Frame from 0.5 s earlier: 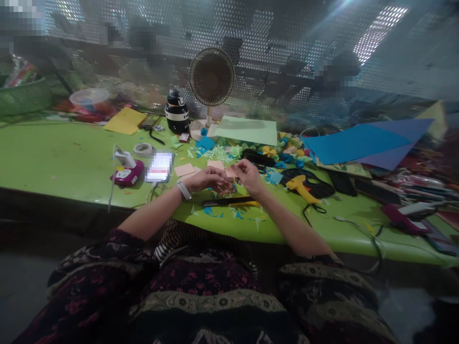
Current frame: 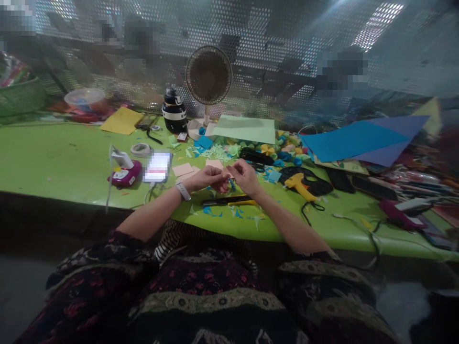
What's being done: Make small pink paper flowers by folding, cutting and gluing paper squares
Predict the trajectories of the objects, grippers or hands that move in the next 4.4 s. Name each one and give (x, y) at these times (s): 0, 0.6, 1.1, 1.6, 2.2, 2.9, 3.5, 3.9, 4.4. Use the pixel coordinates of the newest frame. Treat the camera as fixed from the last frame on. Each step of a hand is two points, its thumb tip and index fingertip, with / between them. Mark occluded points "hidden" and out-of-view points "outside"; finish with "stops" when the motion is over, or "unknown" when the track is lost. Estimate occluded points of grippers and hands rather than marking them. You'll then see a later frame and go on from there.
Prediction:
folded pink paper piece: (227, 173) (224, 163) (221, 162) (221, 163) (217, 159) (216, 157) stops
black-handled scissors: (258, 168) (258, 168) (254, 165) (256, 162) (231, 164) (227, 165) stops
left hand: (230, 177)/(226, 185) (226, 162)/(223, 168) (225, 162)/(219, 166) (225, 163)/(220, 166) (222, 159)/(217, 161) stops
right hand: (226, 166)/(234, 172) (255, 162)/(250, 161) (257, 170)/(258, 167) (259, 168)/(261, 163) (228, 171)/(238, 172) (226, 173)/(234, 174) stops

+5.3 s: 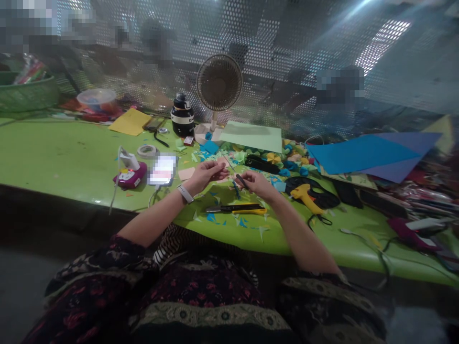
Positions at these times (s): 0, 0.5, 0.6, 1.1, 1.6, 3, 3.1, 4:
black-handled scissors: (237, 175) (238, 176) (238, 176) (238, 176) (238, 176) (240, 176) (240, 176) (252, 171)
right hand: (232, 180)/(239, 183) (233, 179)/(239, 184) (233, 179)/(239, 183) (233, 178)/(239, 183) (234, 178)/(240, 183) (234, 177)/(241, 183) (234, 177)/(241, 183) (243, 169)/(251, 175)

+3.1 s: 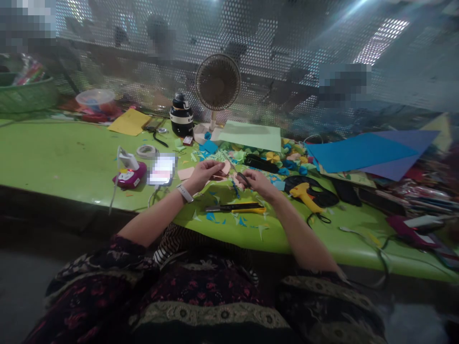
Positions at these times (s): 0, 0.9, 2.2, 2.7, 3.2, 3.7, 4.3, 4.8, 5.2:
folded pink paper piece: (226, 167) (223, 165) (227, 166) (232, 171) (230, 178) (231, 177) (225, 189) stops
black-handled scissors: (239, 175) (251, 170) (257, 171) stops
left hand: (227, 164)/(223, 168) (224, 161)/(220, 163) (227, 168)/(224, 168) (229, 173)/(226, 172) (232, 178)/(226, 179) (229, 178)/(228, 176) (215, 173)/(209, 173) (213, 172)/(212, 172) (219, 165)/(214, 166)
right hand: (234, 176)/(240, 182) (242, 168)/(250, 174) (257, 177)/(261, 177) (230, 178)/(233, 178) (230, 176)/(233, 181) (237, 165)/(235, 179) (225, 187)/(226, 185) (226, 187)/(227, 186) (232, 175)/(230, 167)

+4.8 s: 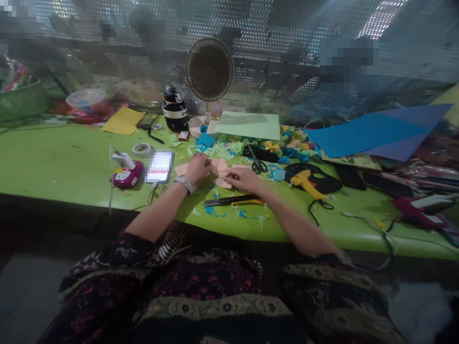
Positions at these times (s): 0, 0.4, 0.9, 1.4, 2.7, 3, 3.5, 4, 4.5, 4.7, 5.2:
pink paper square: (219, 166) (220, 162) (227, 165) (227, 164) (228, 165) (228, 166) (229, 166) (226, 166) (236, 154) (229, 161) (226, 166)
left hand: (211, 167)/(210, 166) (216, 159)/(211, 160) (224, 162)/(223, 165) (225, 159)/(228, 162) (229, 166)/(231, 166) (231, 166)/(233, 164) (230, 166)/(227, 171) (229, 168)/(227, 171) (225, 160)/(224, 164) (227, 160)/(226, 166) (227, 164)/(223, 171)
right hand: (225, 180)/(226, 179) (230, 167)/(228, 159) (230, 171)/(223, 169) (232, 163)/(233, 167) (232, 162)/(236, 166) (230, 163)/(235, 166) (229, 166)/(235, 170) (230, 167)/(235, 171) (239, 157)/(241, 163) (230, 163)/(233, 168) (232, 170)/(230, 167)

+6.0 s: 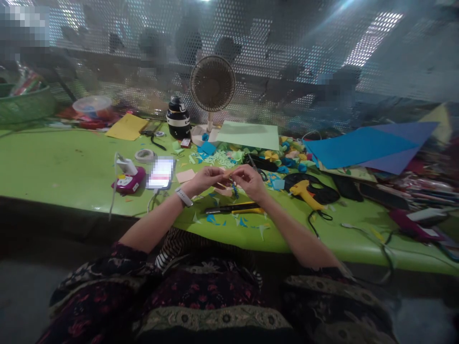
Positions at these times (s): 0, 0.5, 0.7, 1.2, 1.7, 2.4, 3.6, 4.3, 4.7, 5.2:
pink paper square: (229, 175) (229, 177) (229, 177) (230, 177) (230, 177) (229, 183) (226, 174) (223, 167) (222, 162) (223, 163)
black-handled scissors: (258, 171) (258, 171) (258, 171) (258, 171) (258, 171) (258, 171) (257, 172) (251, 170) (234, 176) (235, 176)
left hand: (230, 176)/(229, 180) (231, 180)/(232, 181) (231, 179)/(232, 182) (232, 179)/(232, 182) (231, 179)/(232, 182) (233, 188)/(232, 193) (229, 172)/(226, 177) (226, 164)/(223, 171) stops
right hand: (231, 176)/(232, 178) (230, 175)/(235, 177) (230, 175)/(234, 177) (229, 175)/(234, 178) (229, 176)/(234, 178) (228, 179)/(235, 187) (258, 176)/(262, 173) (246, 170)/(252, 171) (230, 182)/(233, 181) (230, 183)/(232, 181)

